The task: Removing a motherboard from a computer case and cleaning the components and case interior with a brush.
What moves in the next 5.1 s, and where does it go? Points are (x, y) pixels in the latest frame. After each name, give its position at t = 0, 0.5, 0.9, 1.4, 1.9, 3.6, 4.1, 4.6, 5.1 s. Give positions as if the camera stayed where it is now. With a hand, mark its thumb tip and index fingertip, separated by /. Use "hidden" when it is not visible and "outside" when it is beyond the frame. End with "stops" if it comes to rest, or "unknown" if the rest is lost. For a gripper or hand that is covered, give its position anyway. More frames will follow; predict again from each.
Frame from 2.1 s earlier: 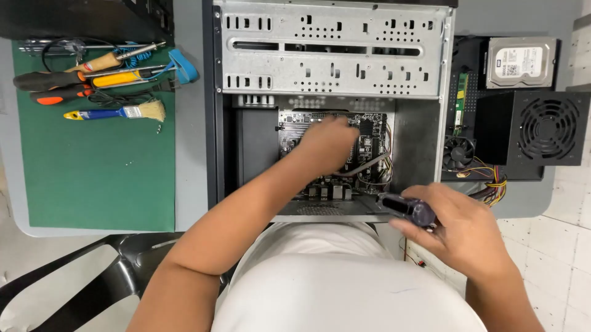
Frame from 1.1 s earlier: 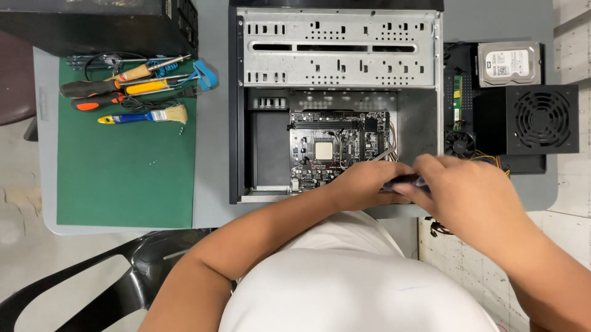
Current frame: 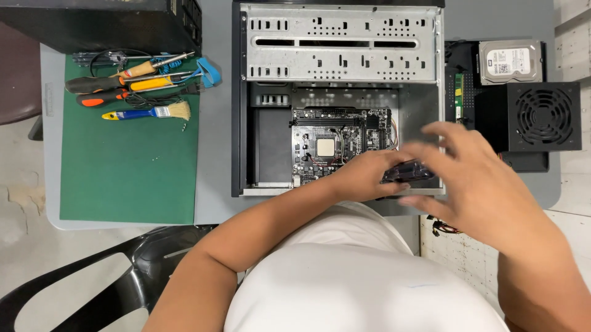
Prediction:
long screwdriver with clear and black handle: (403, 172) (405, 171) (407, 169) (408, 168) (402, 169) (500, 167) (450, 159) (419, 155) (125, 189)
left hand: (406, 186)/(416, 164) (405, 187)/(417, 164) (403, 187)/(416, 165) (400, 186)/(415, 165) (405, 184)/(414, 164) (362, 165)/(364, 135) (174, 115)/(167, 107) (170, 128)/(165, 115) (150, 161)/(182, 168)
right hand: (407, 202)/(406, 153) (406, 180)/(437, 133) (405, 178)/(433, 135) (402, 179)/(439, 153) (414, 170)/(426, 159) (552, 165)/(542, 155) unknown

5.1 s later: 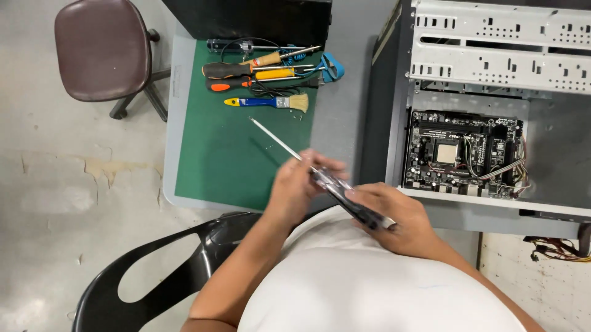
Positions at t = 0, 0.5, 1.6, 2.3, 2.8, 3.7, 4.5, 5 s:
long screwdriver with clear and black handle: (323, 178) (249, 130) (273, 119) stops
paintbrush with blue and yellow handle: (269, 101) (269, 101) (281, 93) (322, 112) (515, 160) (519, 130) (547, 138) (539, 166)
left hand: (309, 152)/(335, 162) (241, 134)/(247, 130) (276, 98)/(271, 86) (327, 118)/(306, 106) (445, 166)/(417, 151) (399, 128)/(411, 86) (406, 125)/(417, 84) (403, 125)/(416, 84)
right hand: (354, 220)/(350, 197) (399, 207)/(390, 193) (469, 247)/(461, 233) (427, 224)/(418, 208) (566, 174)/(513, 163) (521, 122)/(513, 121) (549, 124)/(541, 129) (534, 152)/(527, 159)

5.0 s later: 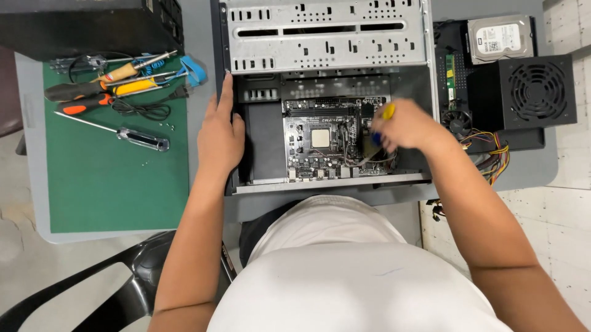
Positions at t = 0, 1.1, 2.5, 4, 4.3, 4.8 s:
paintbrush with blue and yellow handle: (378, 136) (313, 133) (377, 103) (336, 123) (345, 108) (155, 158)
left hand: (232, 119)/(227, 76) (235, 117)/(228, 77) (233, 120)/(227, 77) (233, 118)/(227, 77) (229, 116)/(224, 88) (172, 150)/(192, 150)
right hand: (372, 124)/(373, 130) (311, 127)/(312, 135) (380, 97)/(374, 98) (338, 125)/(334, 121) (338, 111)/(343, 109) (221, 195)/(200, 177)

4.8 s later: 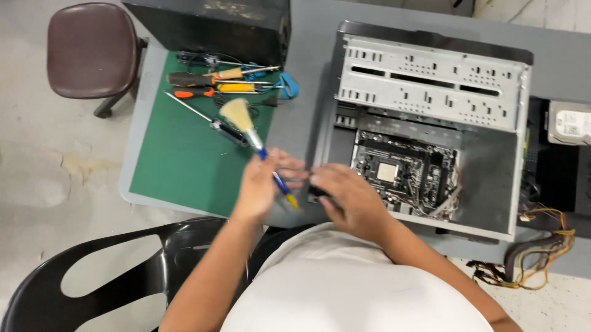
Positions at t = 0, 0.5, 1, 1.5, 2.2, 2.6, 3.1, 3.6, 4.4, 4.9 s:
paintbrush with blue and yellow handle: (261, 152) (208, 140) (180, 147) (171, 153) stops
black motherboard: (404, 175) (404, 175) (404, 175) (400, 180) (409, 170) (413, 164) (411, 148) (397, 106) (246, 131) (260, 98)
thin multicolored case cables: (445, 202) (445, 202) (445, 202) (445, 202) (445, 202) (445, 202) (445, 202) (445, 202) (445, 202) (326, 175)
left hand: (276, 150)/(288, 154) (217, 136)/(219, 140) (182, 155)/(173, 146) (216, 187)/(203, 160) (226, 203)/(220, 184) (230, 202)/(221, 184) (235, 204)/(224, 187) (321, 184)/(322, 124) (221, 160)/(226, 163) (244, 125)/(243, 121)
right hand: (320, 199)/(310, 179) (353, 171)/(352, 157) (371, 174)/(361, 160) (360, 164)/(373, 129) (387, 152)/(383, 130) (398, 147)/(395, 129) (445, 143)/(454, 127) (433, 74)/(449, 69) (206, 73)/(224, 74) (283, 185)/(284, 177)

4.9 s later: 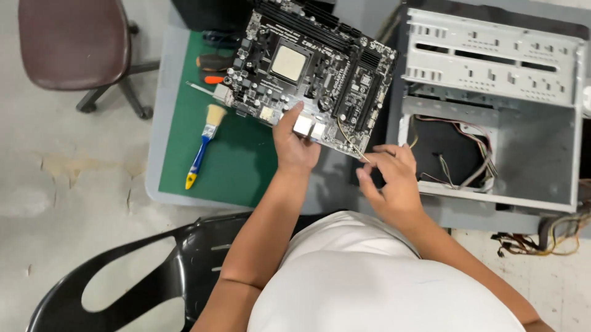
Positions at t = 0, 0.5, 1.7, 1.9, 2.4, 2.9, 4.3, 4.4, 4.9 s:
paintbrush with blue and yellow handle: (204, 144) (204, 144) (524, 60) (458, 95) (473, 130) (465, 145) (470, 171) (440, 195) (458, 241)
black motherboard: (309, 79) (284, 119) (363, 108) (359, 116) (364, 125) (368, 136) stops
thin multicolored case cables: (368, 160) (456, 135) hidden hidden hidden hidden hidden hidden hidden
left hand: (306, 109)/(303, 105) (248, 141)/(249, 153) (325, 163)/(316, 135) (318, 139)/(304, 149) (330, 144)/(323, 142) (332, 145)/(323, 148) (340, 148)/(333, 137) (340, 148)/(332, 139) (337, 154)/(333, 143)
right hand: (362, 172)/(362, 163) (467, 142)/(491, 119) (559, 58)/(556, 57) (419, 111)/(422, 106) (426, 129)/(427, 133) (408, 141)/(427, 163) (401, 164)/(409, 166) (381, 183)/(391, 183) (403, 208)/(411, 208)

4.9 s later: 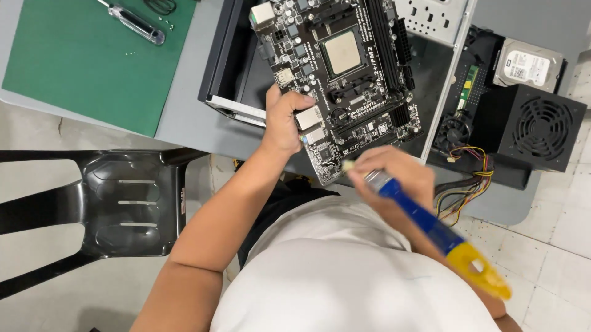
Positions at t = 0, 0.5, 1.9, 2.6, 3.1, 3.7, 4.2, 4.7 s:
paintbrush with blue and yellow handle: (416, 214) (423, 194) (475, 106) (485, 138) (488, 135) (489, 134) (489, 138) (519, 106)
right hand: (357, 165)/(365, 165) (359, 165)/(365, 163) (412, 103)/(416, 112) (436, 110)/(436, 122) (435, 110)/(433, 123) (440, 105)/(427, 116) (441, 106)/(426, 115) (489, 61)/(478, 82)

